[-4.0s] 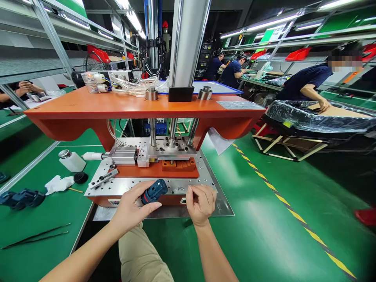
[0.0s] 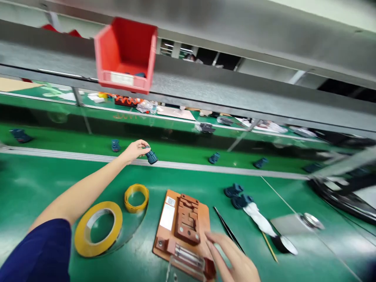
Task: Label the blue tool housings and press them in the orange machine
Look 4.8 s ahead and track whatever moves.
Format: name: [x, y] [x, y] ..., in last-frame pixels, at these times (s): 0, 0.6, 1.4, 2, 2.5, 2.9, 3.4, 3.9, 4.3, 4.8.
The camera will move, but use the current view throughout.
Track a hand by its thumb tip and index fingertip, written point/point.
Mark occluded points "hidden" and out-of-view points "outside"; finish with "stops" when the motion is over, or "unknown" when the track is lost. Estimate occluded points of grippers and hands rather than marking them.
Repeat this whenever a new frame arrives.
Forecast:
blue tool housing: [151, 157] [193, 210] [189, 211] stops
black tweezers: [228, 230] [228, 230] [229, 233] [229, 231] [249, 217] [194, 194] [200, 197] [219, 203] [219, 205] [220, 205]
yellow label roll with loose strip: [99, 229] [99, 229] [99, 229] [101, 222] [115, 220] [108, 227] [111, 225] [109, 213] stops
clear hinged jig cover: [185, 274] [185, 274] [194, 229] [188, 233] stops
left hand: [153, 149]/[150, 148] [180, 209]/[182, 197] [192, 221]/[193, 221] [156, 197]/[155, 196] [165, 189]/[163, 180] [148, 204]/[143, 202] [155, 196]/[153, 197] [166, 199]/[161, 184] [188, 266]/[194, 243] [187, 264]/[195, 242]
right hand: [211, 240]/[203, 232] [192, 227]/[193, 194] [235, 241]/[237, 234] [237, 244]/[235, 241] [244, 226]/[235, 217] [183, 198]/[182, 194] [187, 199]/[187, 198] [210, 207]/[208, 207] [210, 208]/[209, 208] [211, 210]/[209, 210]

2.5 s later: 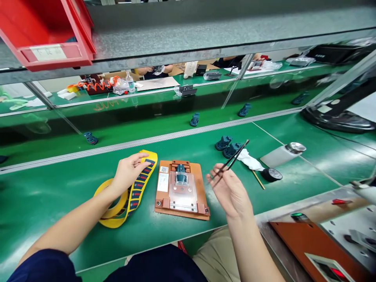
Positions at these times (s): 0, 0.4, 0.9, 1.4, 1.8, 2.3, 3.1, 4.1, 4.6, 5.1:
black tweezers: [230, 162] [173, 158] [179, 159] [204, 158] [205, 160] [206, 160] [227, 159] [223, 183] stops
yellow label roll with loose strip: [112, 201] [108, 208] [110, 205] [109, 198] stops
clear hinged jig cover: [183, 190] [183, 190] [183, 190] [183, 190] [183, 190] [183, 190] [183, 191] [187, 234] [186, 234] [183, 237]
left hand: [149, 162]/[148, 156] [135, 180]/[132, 179] [139, 171]/[141, 173] [157, 171]/[151, 160] [183, 215]/[185, 197] [183, 214]/[186, 197] [192, 207]/[186, 175] [187, 259]/[189, 243] [187, 255]/[188, 243] [182, 183]/[180, 168]
right hand: [223, 171]/[217, 166] [159, 165]/[161, 162] [163, 164]/[166, 163] [193, 165]/[194, 165] [194, 165]/[195, 166] [195, 167]/[195, 168] [212, 160]/[212, 159] [190, 189]/[180, 183] [188, 181]/[180, 179] [183, 189]/[191, 176]

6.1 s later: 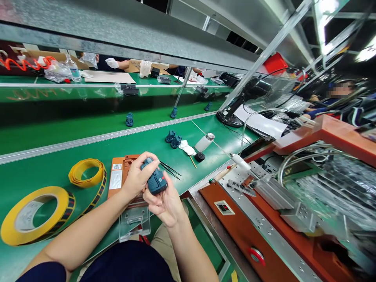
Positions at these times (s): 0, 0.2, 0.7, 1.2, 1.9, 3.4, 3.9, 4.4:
blue tool housing: [154, 176] [150, 178] [153, 174] [176, 172] [198, 200] outside [348, 279] outside
left hand: [158, 161]/[158, 162] [159, 161]/[156, 167] [161, 162]/[161, 163] [176, 181]/[168, 158] [192, 197]/[187, 187] outside/[317, 270] outside/[310, 264] outside/[329, 272]
right hand: [163, 168]/[148, 183] [161, 174]/[149, 186] [152, 187]/[154, 171] [170, 187]/[177, 167] [187, 216]/[201, 193] unknown

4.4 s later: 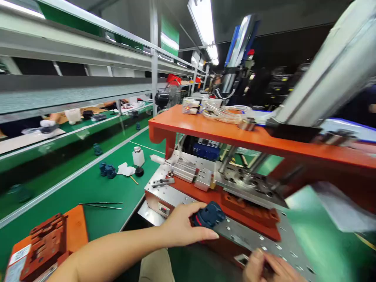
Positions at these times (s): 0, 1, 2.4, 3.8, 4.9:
left hand: [222, 241]/[216, 215] [217, 232]/[212, 209] [217, 233]/[212, 211] [219, 236]/[215, 214] [218, 238]/[216, 215]
right hand: [257, 247]/[262, 256] [266, 253]/[265, 253] stops

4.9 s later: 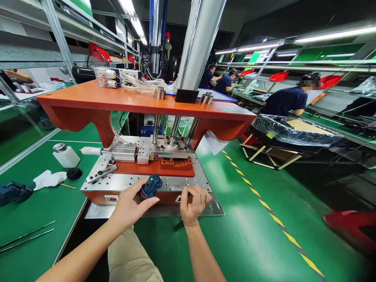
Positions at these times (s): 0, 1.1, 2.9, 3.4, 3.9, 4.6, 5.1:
blue tool housing: [151, 187] [172, 155] hidden hidden hidden hidden hidden
black tweezers: [26, 237] [26, 237] [26, 237] [26, 237] [26, 237] [26, 237] [19, 242]
left hand: [157, 196]/[155, 180] [171, 162]/[172, 150] unknown
right hand: [186, 188]/[186, 189] [200, 164]/[204, 154] unknown

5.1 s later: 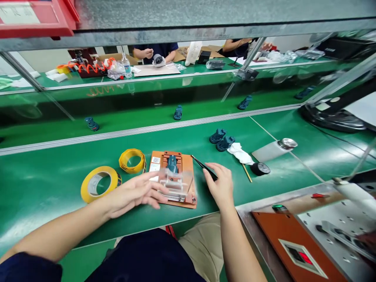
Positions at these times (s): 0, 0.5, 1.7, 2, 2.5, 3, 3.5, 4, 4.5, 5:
black tweezers: [204, 168] [205, 172] [236, 158] [192, 153] [176, 147] [197, 150] [194, 150] [196, 151] [194, 151] [199, 150]
yellow label roll with loose strip: [100, 185] [103, 184] [102, 182] [97, 187] [95, 190] [98, 184] stops
left hand: [156, 185]/[166, 179] [111, 194]/[112, 180] [143, 150]/[141, 145] [141, 160]/[139, 162] [140, 159]/[140, 161] [143, 154]/[136, 143] [172, 204]/[176, 188] [170, 201]/[175, 188] [174, 202]/[176, 182] [181, 199]/[176, 169]
right hand: [204, 171]/[203, 165] [209, 177]/[212, 171] [221, 166]/[220, 162] [174, 155]/[175, 151] [159, 151]/[163, 150] [184, 155]/[186, 155] [183, 154]/[185, 155] [182, 156]/[185, 156] [183, 155]/[184, 156] [192, 149]/[193, 150]

